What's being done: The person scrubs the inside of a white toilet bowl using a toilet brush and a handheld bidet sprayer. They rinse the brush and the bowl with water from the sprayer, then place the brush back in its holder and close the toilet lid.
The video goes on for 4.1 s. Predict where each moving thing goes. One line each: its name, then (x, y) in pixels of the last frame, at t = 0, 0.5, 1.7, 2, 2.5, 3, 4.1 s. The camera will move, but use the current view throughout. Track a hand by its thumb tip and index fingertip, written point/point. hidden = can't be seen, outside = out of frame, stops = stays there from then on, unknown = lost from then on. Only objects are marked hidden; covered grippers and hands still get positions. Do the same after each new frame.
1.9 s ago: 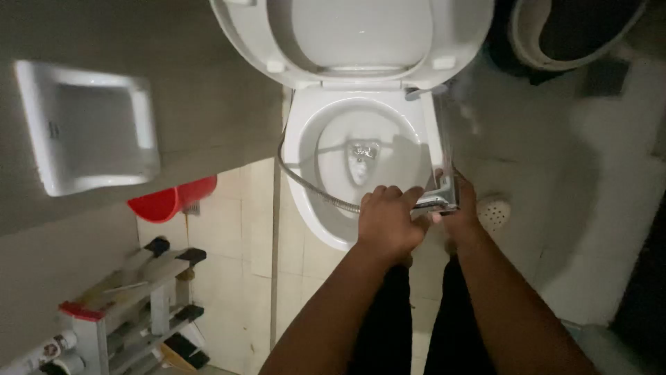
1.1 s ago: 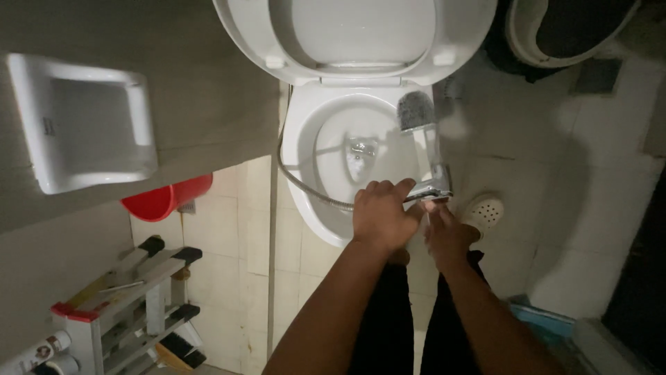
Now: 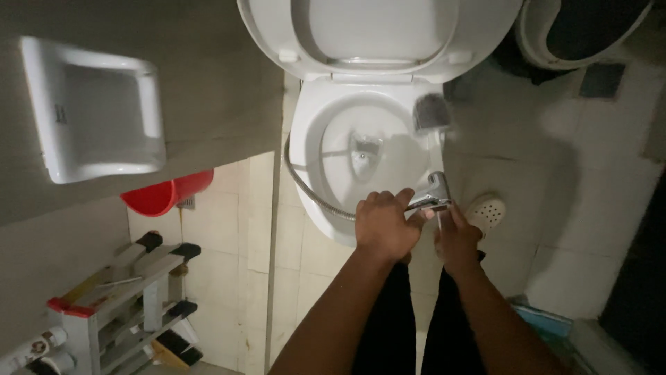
chrome bidet sprayer with hose: (427, 198) (434, 209) (423, 199) (377, 189) (307, 190) (300, 184) (270, 238)
white toilet brush with gray head: (436, 158) (430, 158) (434, 149) (415, 162) (336, 151) (334, 158) (319, 205)
left hand: (427, 214)/(408, 193) (429, 228)/(421, 200) (426, 218)/(409, 191) (381, 203)/(362, 185) (313, 199)/(296, 187) (303, 194)/(292, 186) (265, 254)/(260, 233)
right hand: (444, 211)/(442, 204) (437, 250)/(441, 245) (435, 198)/(441, 180) (437, 202)/(432, 199) (362, 180)/(363, 175) (361, 189)/(362, 183) (332, 243)/(338, 236)

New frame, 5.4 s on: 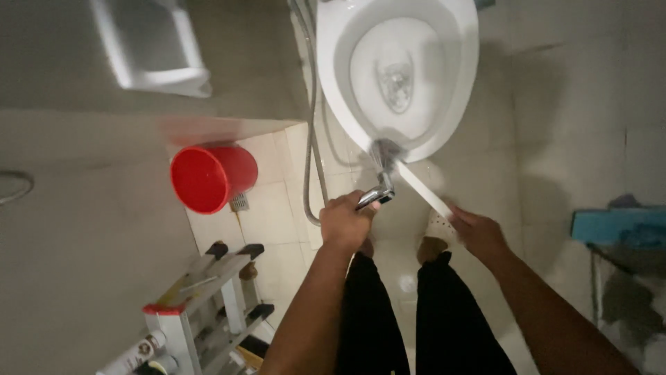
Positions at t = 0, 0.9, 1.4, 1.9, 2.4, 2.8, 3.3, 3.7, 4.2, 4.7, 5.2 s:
chrome bidet sprayer with hose: (375, 195) (364, 199) (383, 224) (402, 221) (415, 206) (423, 201) (434, 183) (443, 180) (429, 123) (427, 92) (423, 96)
white toilet brush with gray head: (415, 183) (373, 152) (432, 189) (435, 181) (430, 171) (412, 184) (437, 138) (447, 174) (447, 91) (438, 82) (450, 97)
left hand: (379, 204)/(367, 200) (362, 211)/(356, 196) (371, 236)/(373, 216) (395, 234)/(390, 212) (405, 217)/(402, 193) (419, 212)/(411, 188) (435, 196)/(417, 173) (451, 191)/(426, 173) (435, 130)/(407, 122) (429, 102)/(410, 86) (426, 109)/(405, 92)
right hand: (450, 217)/(449, 206) (387, 192)/(393, 180) (428, 242)/(435, 227) (420, 230)/(432, 216) (412, 228)/(425, 210) (411, 242)/(420, 227) (437, 191)/(438, 185) (448, 217)/(453, 203) (445, 136)/(450, 126) (436, 138)/(445, 121) (457, 146)/(461, 135)

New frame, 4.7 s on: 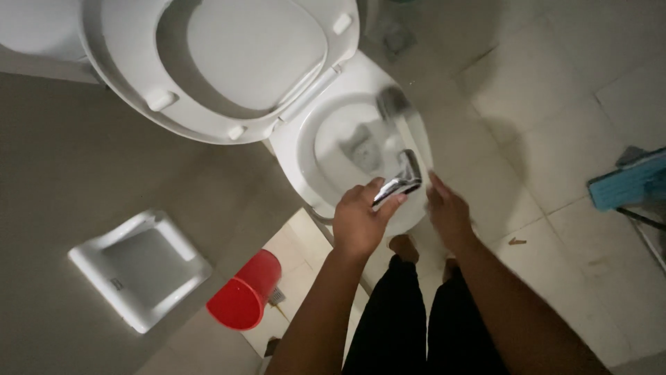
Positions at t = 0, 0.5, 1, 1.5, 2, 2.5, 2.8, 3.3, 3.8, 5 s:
chrome bidet sprayer with hose: (399, 184) (396, 185) (410, 239) (401, 267) (369, 276) (351, 233) (345, 228) (350, 227) (352, 232) (352, 247)
white toilet brush with gray head: (408, 141) (425, 151) (446, 195) (435, 220) (400, 227) (362, 201) (364, 209) (369, 205) (346, 189) (354, 184)
left hand: (403, 198)/(380, 180) (404, 201)/(379, 184) (422, 255)/(394, 237) (417, 283)/(393, 270) (379, 290)/(358, 275) (359, 242)/(350, 236) (353, 235)/(349, 237) (360, 236)/(349, 234) (361, 242)/(351, 239) (360, 258)/(349, 255)
right hand: (430, 191)/(431, 172) (452, 196)/(452, 180) (496, 231)/(486, 209) (474, 251)/(460, 226) (437, 256)/(433, 241) (395, 220)/(390, 205) (385, 217)/(385, 211) (390, 216)/(389, 205) (376, 202)/(383, 198) (385, 198)/(373, 184)

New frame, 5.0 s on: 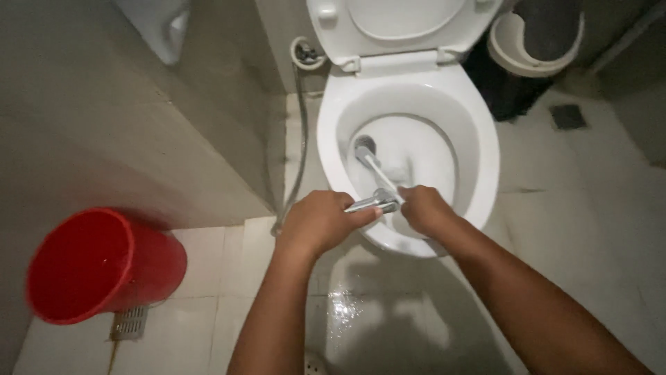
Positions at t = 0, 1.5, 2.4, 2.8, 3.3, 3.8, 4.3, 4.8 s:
chrome bidet sprayer with hose: (370, 203) (382, 192) (366, 195) (370, 196) (377, 191) (382, 193) stops
white toilet brush with gray head: (381, 174) (377, 173) (394, 200) (400, 203) (371, 165) (377, 151) (368, 150) (366, 168)
left hand: (380, 216)/(351, 224) (392, 202)/(364, 205) (373, 205)/(348, 218) (378, 205)/(346, 219) (381, 209)/(353, 197) (386, 212)/(363, 190) (386, 206)/(360, 199) (388, 205)/(364, 198)
right hand: (409, 206)/(400, 189) (403, 222)/(394, 210) (432, 222)/(418, 208) (439, 231)/(422, 206) (403, 209)/(398, 205) (399, 204)/(389, 200) (398, 203)/(397, 207) (391, 222)/(384, 225)

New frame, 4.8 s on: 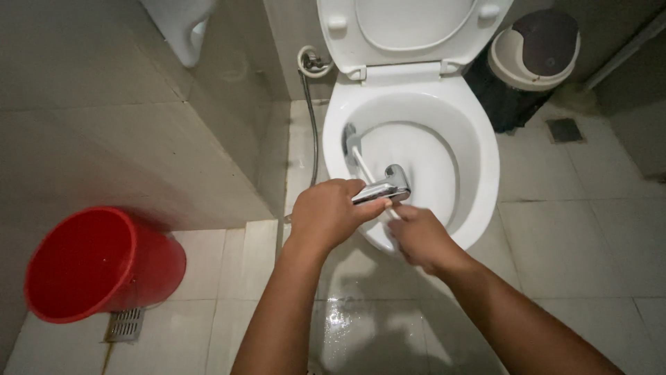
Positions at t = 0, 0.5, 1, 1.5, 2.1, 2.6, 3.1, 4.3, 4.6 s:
chrome bidet sprayer with hose: (382, 191) (371, 183) (356, 205) (381, 208) (401, 222) (462, 230) (464, 215) (431, 201) (431, 192)
white toilet brush with gray head: (365, 169) (404, 147) (409, 193) (419, 195) (445, 207) (487, 194) (476, 157) (455, 138) (494, 137)
left hand: (387, 205)/(363, 198) (378, 195)/(352, 198) (360, 220)/(337, 221) (386, 224)/(361, 216) (409, 237)/(378, 220) (470, 246)/(439, 235) (473, 232)/(442, 218) (441, 216)/(410, 207) (436, 205)/(410, 194)
right hand: (390, 222)/(383, 226) (410, 192)/(416, 169) (471, 233)/(454, 214) (482, 227)/(460, 208) (508, 228)/(495, 219) (499, 244)/(494, 236) (487, 200)/(490, 182) (488, 174)/(478, 157) (536, 178)/(532, 163)

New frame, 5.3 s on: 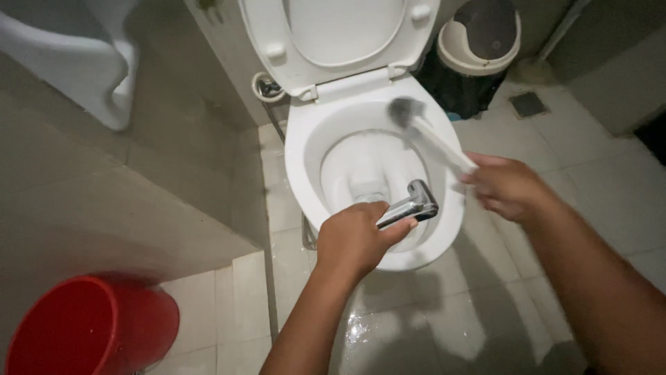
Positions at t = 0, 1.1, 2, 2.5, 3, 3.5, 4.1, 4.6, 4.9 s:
chrome bidet sprayer with hose: (408, 209) (425, 229) (369, 196) (395, 200) (402, 203) (423, 217) (408, 206) (373, 210) (357, 225)
white toilet brush with gray head: (436, 142) (395, 171) (418, 159) (418, 170) (414, 170) (414, 172) (414, 184) (436, 196) (482, 172)
left hand: (413, 223)/(389, 215) (430, 247)/(403, 240) (381, 210)/(358, 211) (405, 213)/(380, 222) (409, 215)/(382, 227) (430, 236)/(404, 220) (413, 220)/(388, 228) (379, 224)/(359, 230) (364, 237)/(344, 241)
right hand: (466, 178)/(464, 157) (406, 186)/(400, 184) (429, 153)/(424, 153) (401, 232)/(407, 236) (383, 226)/(390, 238) (399, 229)/(399, 224) (400, 240)/(398, 241) (451, 203)/(451, 198) (570, 86)/(553, 104)

